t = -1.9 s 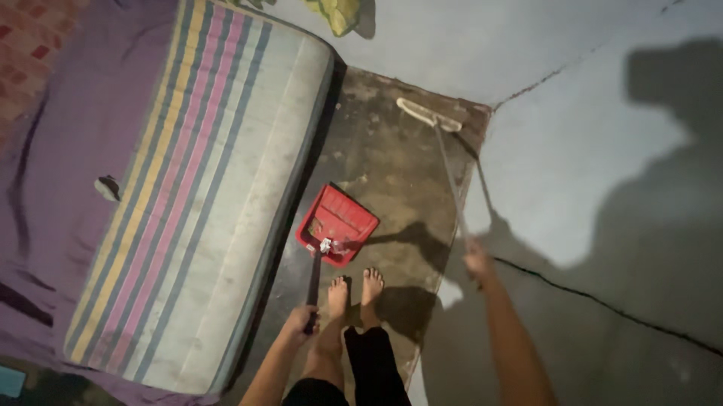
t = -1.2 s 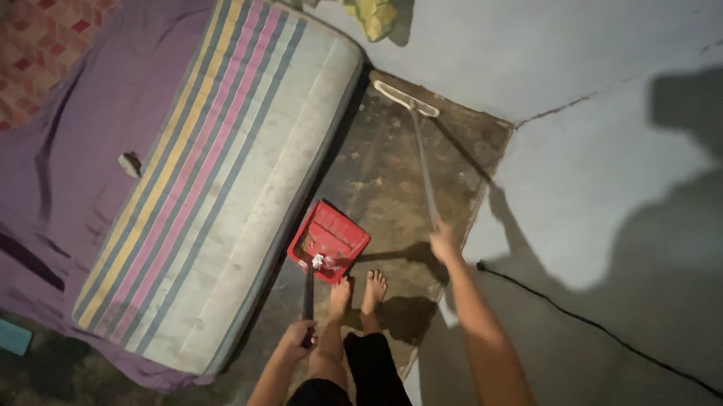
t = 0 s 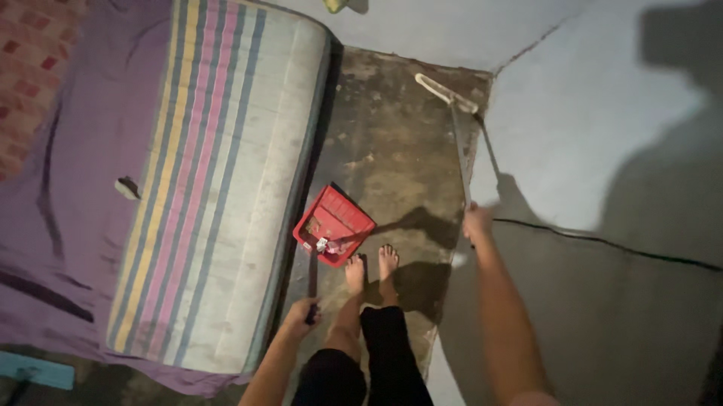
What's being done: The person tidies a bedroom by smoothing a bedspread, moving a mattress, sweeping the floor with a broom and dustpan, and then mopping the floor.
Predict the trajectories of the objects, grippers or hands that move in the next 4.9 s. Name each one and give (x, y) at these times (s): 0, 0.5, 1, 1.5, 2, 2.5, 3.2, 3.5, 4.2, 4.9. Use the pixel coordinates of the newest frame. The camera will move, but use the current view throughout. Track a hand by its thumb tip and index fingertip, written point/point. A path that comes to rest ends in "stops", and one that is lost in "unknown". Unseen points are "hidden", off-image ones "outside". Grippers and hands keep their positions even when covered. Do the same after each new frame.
long-handled broom with cream head: (447, 95) (404, 200) (414, 104) (356, 139) (387, 240) (432, 149) (395, 302) (386, 319) (355, 365) (352, 367)
red dustpan with long handle: (333, 227) (324, 233) (318, 247) (317, 259) (308, 284) (311, 301) (304, 332) (294, 355) (283, 390) outside
left hand: (322, 293)/(317, 300) (313, 290)/(311, 296) (304, 308)/(303, 315) (304, 340)/(303, 349) (297, 367)/(300, 372) (300, 381)/(301, 388) (279, 400)/outside outside outside outside
right hand: (464, 203)/(466, 207) (450, 364)/(448, 359) (429, 206)/(426, 214) (409, 254)/(410, 246) outside (456, 248)/(454, 258) outside outside outside outside

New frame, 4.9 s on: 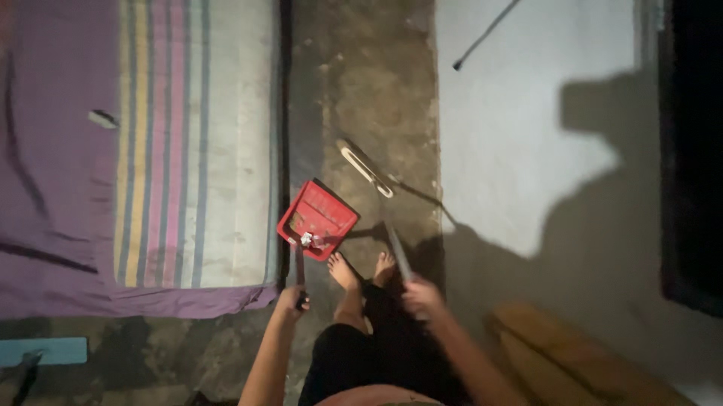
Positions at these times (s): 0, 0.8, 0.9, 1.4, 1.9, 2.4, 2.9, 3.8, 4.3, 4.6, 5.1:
long-handled broom with cream head: (368, 173) (405, 194) (427, 201) (390, 215) (354, 185) (291, 223) (300, 224) (302, 198) (277, 108) (320, 105) (334, 12)
red dustpan with long handle: (319, 221) (316, 219) (317, 220) (308, 240) (302, 265) (314, 295) (314, 303) (310, 269) (309, 230) (314, 201) (314, 184)
left hand: (309, 279)/(310, 282) (301, 280)/(301, 286) (299, 283)/(299, 289) (299, 311)/(297, 317) (314, 355)/(317, 359) (354, 374)/(354, 378) (340, 379)/(341, 386) (335, 353)/(339, 356) (338, 301)/(341, 306) (340, 277)/(344, 279) (349, 271)/(351, 268)
right hand: (417, 289)/(412, 294) (451, 300)/(456, 318) (468, 324)/(464, 330) (411, 287)/(407, 293) (438, 280)/(430, 288) (401, 242)/(395, 248) (422, 289)/(419, 292) (421, 262)/(424, 263) (376, 142)/(374, 147) (424, 169)/(424, 175) (438, 130)/(433, 131)

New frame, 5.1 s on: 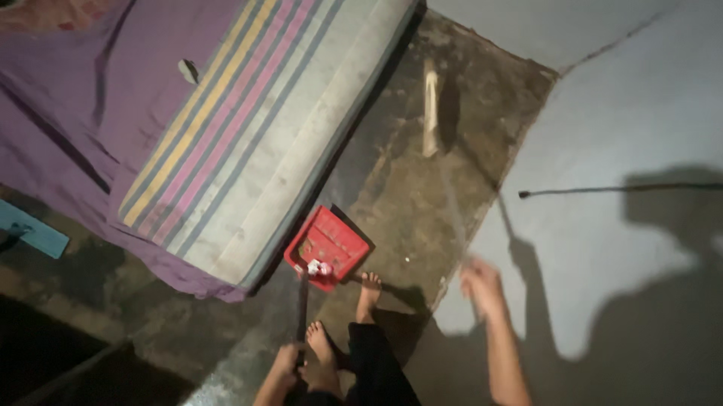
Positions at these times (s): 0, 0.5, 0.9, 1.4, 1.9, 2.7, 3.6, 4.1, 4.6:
long-handled broom with cream head: (432, 114) (460, 96) (429, 194) (508, 95) (463, 200) (397, 271) (358, 309) (319, 346) (363, 365)
red dustpan with long handle: (328, 248) (339, 242) (352, 226) (345, 245) (321, 282) (273, 347) (275, 339) (243, 389) (246, 378)
left hand: (311, 353)/(315, 351) (322, 336)/(320, 344) (326, 324)/(327, 331) (316, 340)/(315, 345) (282, 364)/(282, 373) (258, 380)/(257, 386) (250, 375)/(249, 379) (239, 405)/(241, 405) outside
right hand: (468, 272)/(463, 271) (459, 211)/(464, 206) (444, 351)/(449, 344) (502, 212)/(498, 214) (448, 322)/(445, 329) outside outside outside outside

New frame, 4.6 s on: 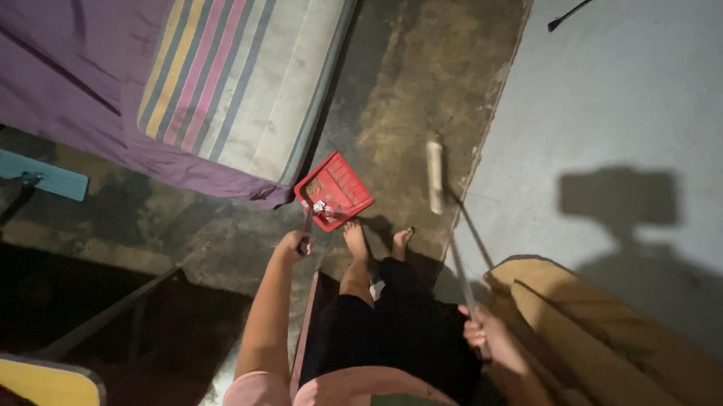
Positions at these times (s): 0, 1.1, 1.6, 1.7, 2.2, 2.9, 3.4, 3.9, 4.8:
long-handled broom with cream head: (436, 177) (409, 115) (334, 217) (318, 228) (423, 178) (257, 277) (269, 225) (277, 227) (263, 296)
red dustpan with long handle: (333, 191) (310, 219) (298, 245) (295, 244) (282, 252) (253, 278) (206, 286) (208, 278) (372, 248)
left hand: (321, 221)/(318, 226) (304, 251)/(304, 257) (301, 264)/(300, 267) (297, 268)/(298, 272) (263, 307)/(268, 313) (246, 306)/(249, 313) (233, 316)/(236, 322) (293, 289)/(297, 289) (431, 202)/(436, 194)
right hand: (476, 304)/(460, 306) (478, 207)/(484, 215) (427, 302)/(428, 308) (444, 290)/(448, 298) (484, 249)/(502, 264) (396, 340)/(401, 338) (433, 280)/(437, 276) (420, 135)/(416, 138) (254, 171)/(259, 171)

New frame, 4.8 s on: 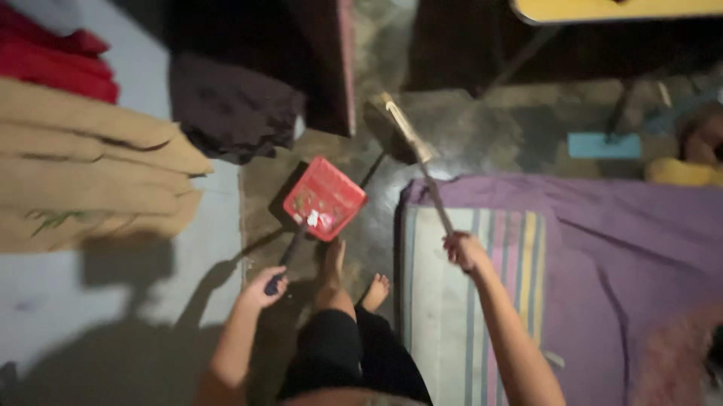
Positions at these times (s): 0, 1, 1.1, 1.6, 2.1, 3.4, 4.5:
long-handled broom with cream head: (407, 130) (322, 205) (318, 185) (312, 189) (267, 228) (228, 211) (302, 187)
red dustpan with long handle: (324, 200) (268, 257) (263, 260) (248, 292) (257, 311) (265, 321) (272, 310)
left hand: (288, 261)/(286, 269) (250, 319)/(249, 325) (247, 324)/(247, 329) (241, 355)/(241, 364) outside/(241, 398) (268, 398)/(273, 400) (277, 376)/(281, 383)
right hand: (446, 236)/(442, 237) (393, 335)/(394, 321) (382, 308)/(383, 295) (371, 300)/(374, 291) (374, 350)/(372, 349) (311, 258)/(308, 261) (370, 269)/(369, 256)

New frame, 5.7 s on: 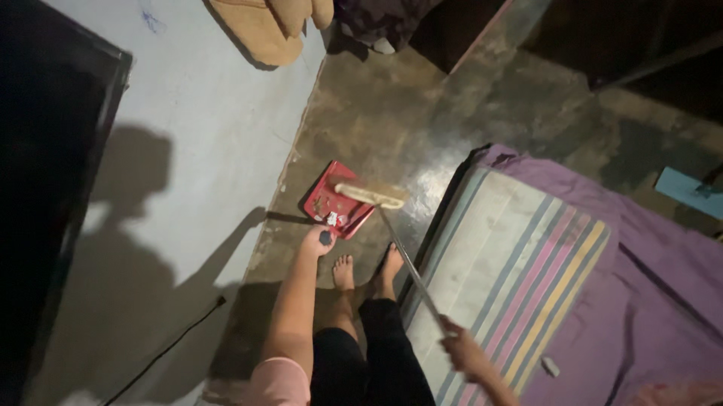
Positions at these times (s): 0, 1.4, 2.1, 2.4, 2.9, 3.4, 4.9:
long-handled broom with cream head: (372, 195) (399, 153) (356, 212) (398, 141) (333, 190) (326, 275) (437, 280)
red dustpan with long handle: (339, 203) (295, 259) (295, 273) (284, 288) (276, 297) (272, 308) (349, 290)
left hand: (342, 209)/(344, 211) (279, 290)/(282, 295) (276, 313)/(277, 319) (270, 332)/(273, 337) (264, 326)/(266, 326) (264, 337)/(264, 338) (322, 339)/(316, 342)
right hand: (443, 342)/(444, 317) (452, 264)/(447, 255) (482, 346)/(473, 341) (440, 214)/(445, 222) (398, 327)/(397, 320) outside outside

